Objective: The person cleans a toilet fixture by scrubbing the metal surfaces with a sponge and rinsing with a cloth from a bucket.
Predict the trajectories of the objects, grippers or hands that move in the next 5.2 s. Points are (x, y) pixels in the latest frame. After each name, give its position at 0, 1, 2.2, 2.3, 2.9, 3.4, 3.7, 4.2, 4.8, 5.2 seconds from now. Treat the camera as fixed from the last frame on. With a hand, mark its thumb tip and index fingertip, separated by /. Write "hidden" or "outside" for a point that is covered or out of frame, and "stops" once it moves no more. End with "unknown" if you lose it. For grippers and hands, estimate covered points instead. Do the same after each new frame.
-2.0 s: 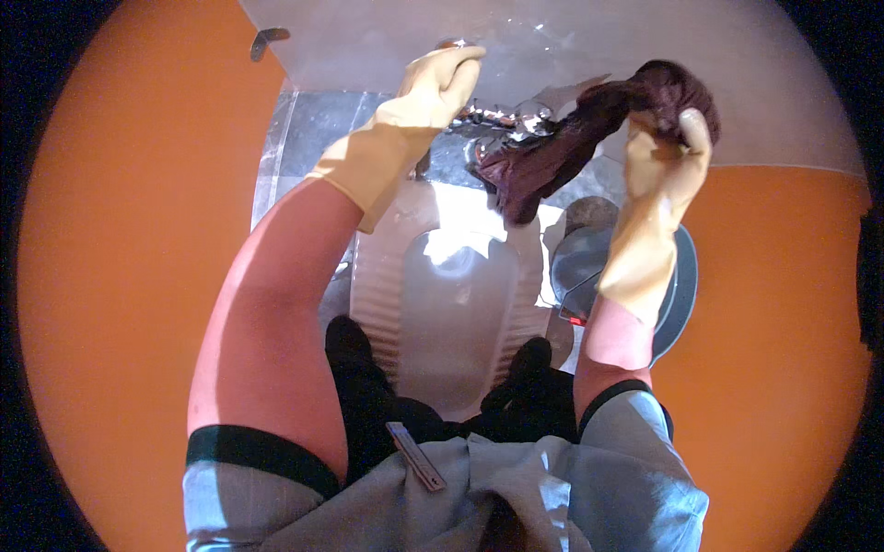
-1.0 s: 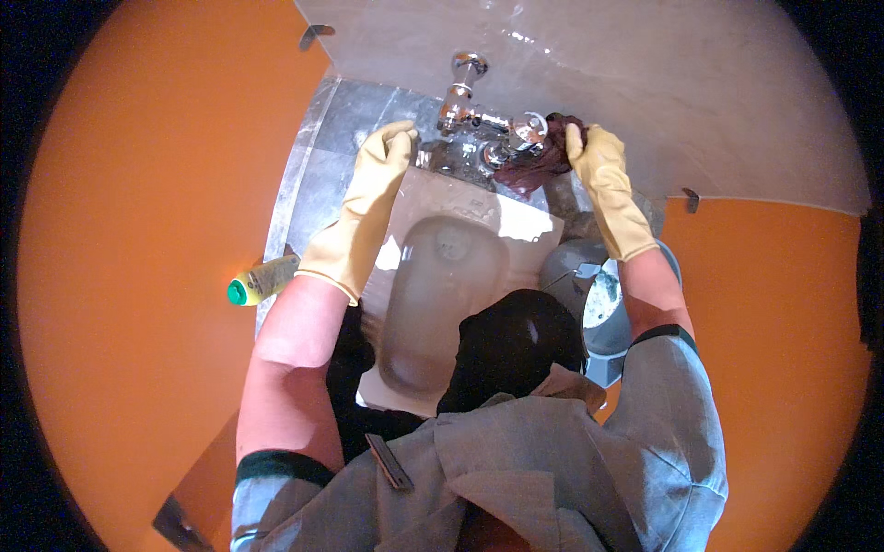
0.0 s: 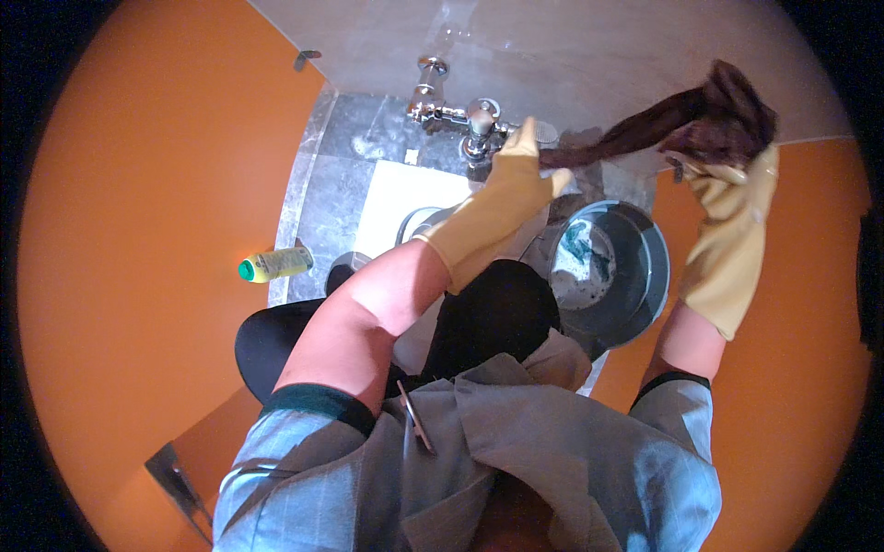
dark maroon cloth: (704, 117) (603, 232) (554, 259) (560, 254) (582, 238) (628, 225) (632, 71) (503, 64) (532, 91) (624, 214)
left hand: (565, 175)/(538, 130) (596, 213)/(593, 193) (563, 216)/(565, 209) (551, 213)/(554, 203) (543, 213)/(545, 200) (554, 198)/(560, 152) (588, 152)/(589, 105) (471, 76)/(494, 57) (492, 89)/(526, 72) (612, 210)/(628, 193)
right hand: (731, 109)/(710, 117) (586, 260)/(609, 264) (546, 251)/(558, 244) (555, 245)/(561, 240) (581, 249)/(594, 234) (661, 200)/(663, 182) outside (534, 58)/(497, 49) (562, 57)/(562, 59) (656, 232)/(649, 204)

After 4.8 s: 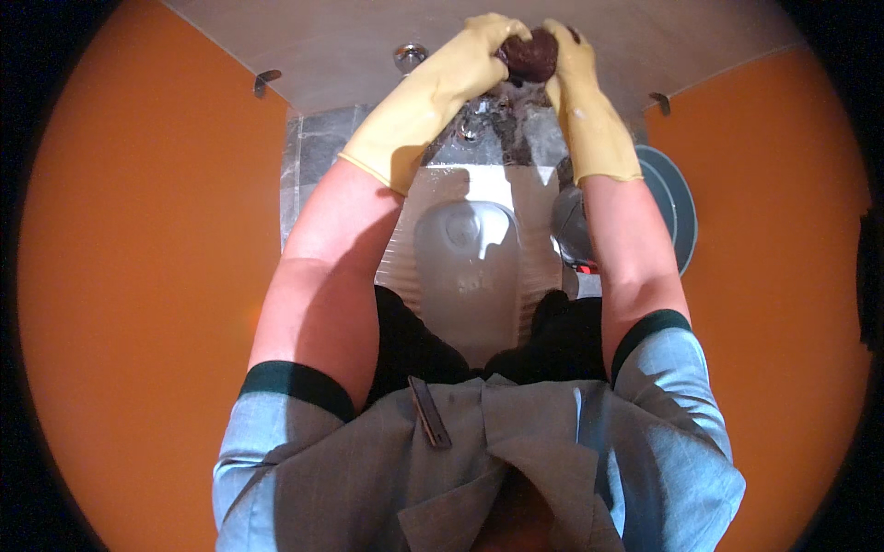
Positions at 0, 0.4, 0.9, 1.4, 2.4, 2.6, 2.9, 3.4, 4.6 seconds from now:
dark maroon cloth: (529, 57) (647, 155) (682, 166) (717, 180) (699, 208) (703, 207) (676, 197) (661, 191) (652, 186)
left hand: (496, 61)/(527, 37) (642, 152)/(644, 134) (652, 208)/(648, 182) (658, 212)/(667, 154) (694, 162)/(690, 138) (657, 138)/(659, 150) (689, 172)/(691, 179) (676, 230)/(664, 219) (650, 205)/(641, 193)
right hand: (546, 20)/(543, 22) (678, 163)/(659, 140) (624, 213)/(626, 202) (756, 196)/(749, 169) (724, 190)/(713, 169) (741, 190)/(726, 163) (698, 166)/(684, 149) (673, 170)/(666, 164) (663, 155)/(663, 130)

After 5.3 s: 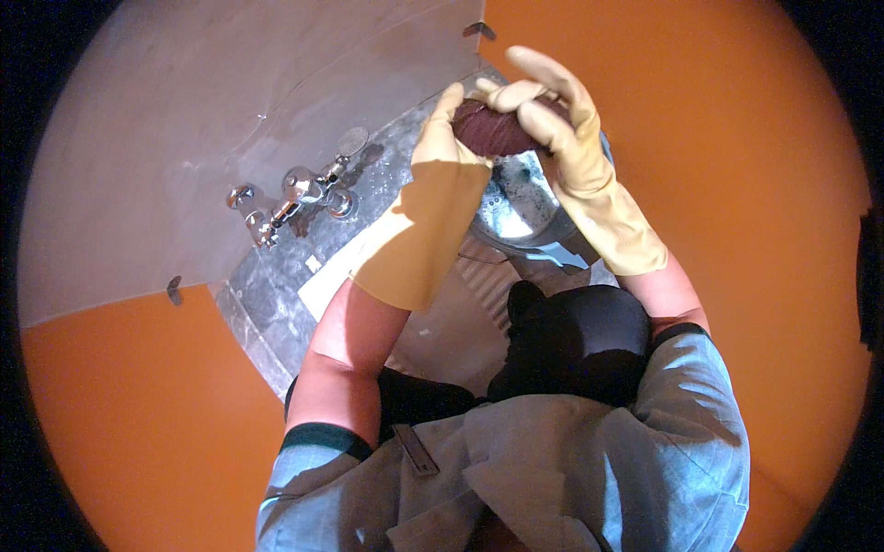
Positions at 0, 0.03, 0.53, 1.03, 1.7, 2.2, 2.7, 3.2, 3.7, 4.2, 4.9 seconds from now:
dark maroon cloth: (497, 128) (499, 125) (502, 138) (496, 168) (498, 160) (501, 153) (514, 179) (501, 163) (478, 139) (398, 246) (328, 154)
left hand: (453, 86)/(469, 83) (450, 83)/(459, 77) (542, 116)/(526, 140) (566, 217)/(567, 204) (566, 188)/(553, 187) (571, 210)/(565, 203) (582, 213)/(586, 205) (558, 219)/(563, 212) (591, 201)/(569, 188) (482, 280)/(474, 278) (223, 203)/(219, 202)
right hand: (519, 114)/(507, 64) (527, 103)/(518, 57) (495, 136)/(474, 119) (471, 159)/(459, 165) (496, 151)/(474, 117) (442, 138)/(424, 148) (464, 172)/(458, 177) (468, 158)/(459, 153) (460, 117)/(421, 111) (355, 270)/(359, 268) (257, 126)/(292, 98)

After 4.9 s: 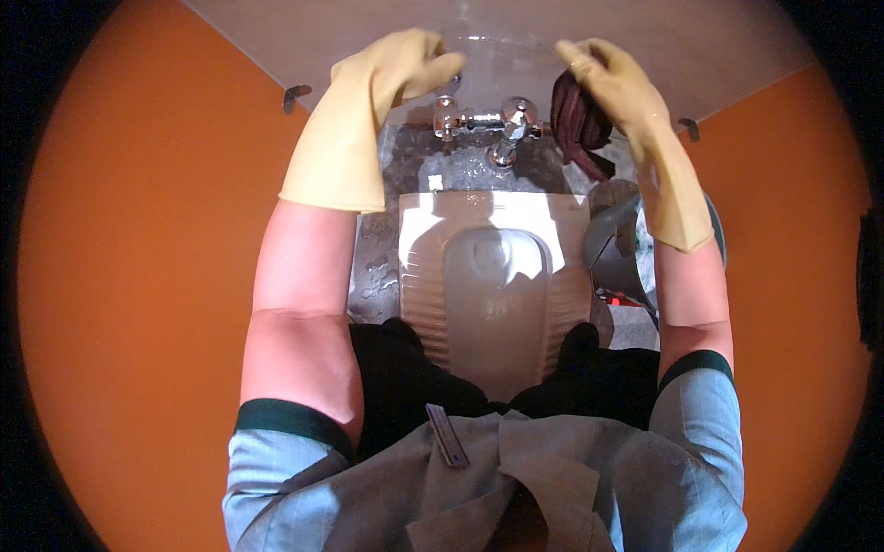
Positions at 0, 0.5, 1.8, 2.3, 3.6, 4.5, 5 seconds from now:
dark maroon cloth: (579, 120) (499, 113) (411, 100) (539, 48) (437, 133) (459, 124) (509, 148)
left hand: (468, 67)/(443, 62) (441, 88)/(459, 110) (411, 112)/(431, 120) (434, 95)/(449, 114) (447, 107)/(475, 134) (424, 93)/(459, 97) (443, 84)/(468, 103)
right hand: (562, 50)/(580, 56) (505, 131)/(499, 96) (444, 95)/(440, 72) (570, 43)/(566, 41) (433, 167)/(421, 130) (437, 118)/(472, 107) (540, 147)/(518, 120)

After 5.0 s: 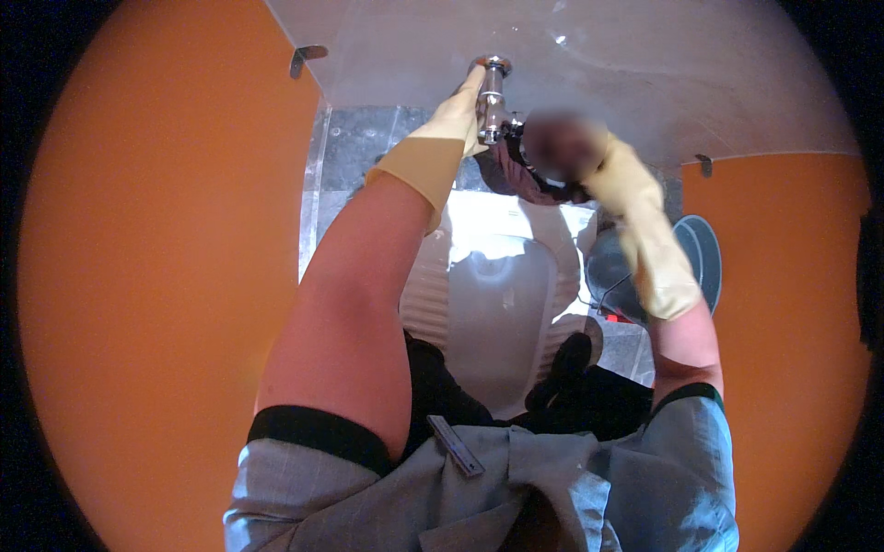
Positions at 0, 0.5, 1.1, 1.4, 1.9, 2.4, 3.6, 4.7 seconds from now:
dark maroon cloth: (546, 159) (688, 66) (551, 133) (541, 117) (589, 123) (524, 101) (545, 173) (568, 109)
left hand: (477, 73)/(498, 98) (512, 96)/(499, 112) (512, 94)/(502, 117) (511, 93)/(505, 114) (510, 90)/(496, 107) (501, 88)/(494, 105) (493, 88)/(488, 103) (492, 92)/(483, 108)
right hand: (579, 165)/(561, 131) (744, 68)/(754, 52) (565, 150)/(549, 103) (554, 119)/(553, 96) (589, 121)/(603, 121) (519, 109)/(531, 89) (562, 160)/(553, 155) (583, 120)/(621, 97)

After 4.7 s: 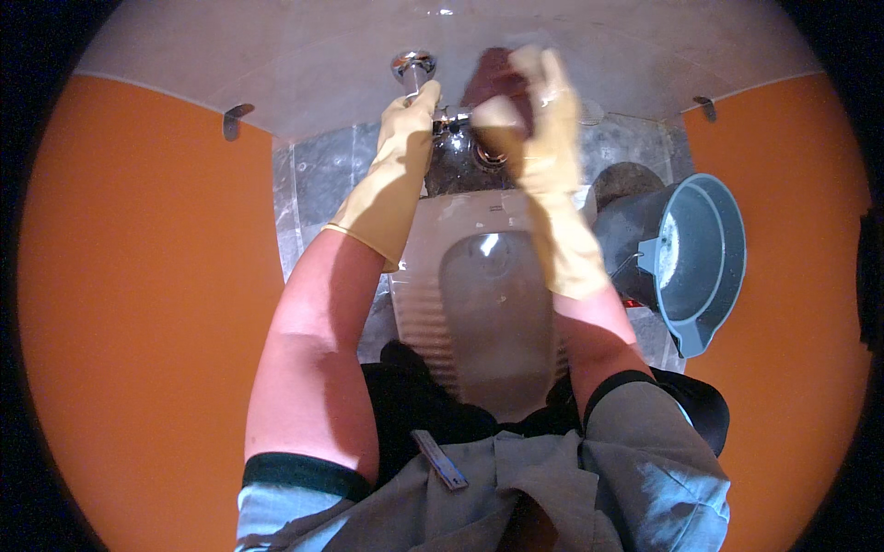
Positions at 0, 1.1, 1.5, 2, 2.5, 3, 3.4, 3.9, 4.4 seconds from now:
dark maroon cloth: (497, 87) (517, 156) (478, 154) (486, 150) (504, 170) (463, 158) (534, 191) (557, 156) (518, 157)
right hand: (518, 95)/(559, 53) (503, 152)/(523, 125) (468, 156)/(485, 152) (480, 134)/(471, 120) (518, 158)/(521, 146) (471, 180)/(464, 138) (539, 186)/(543, 168) (576, 143)/(582, 134) (512, 122)/(520, 114)

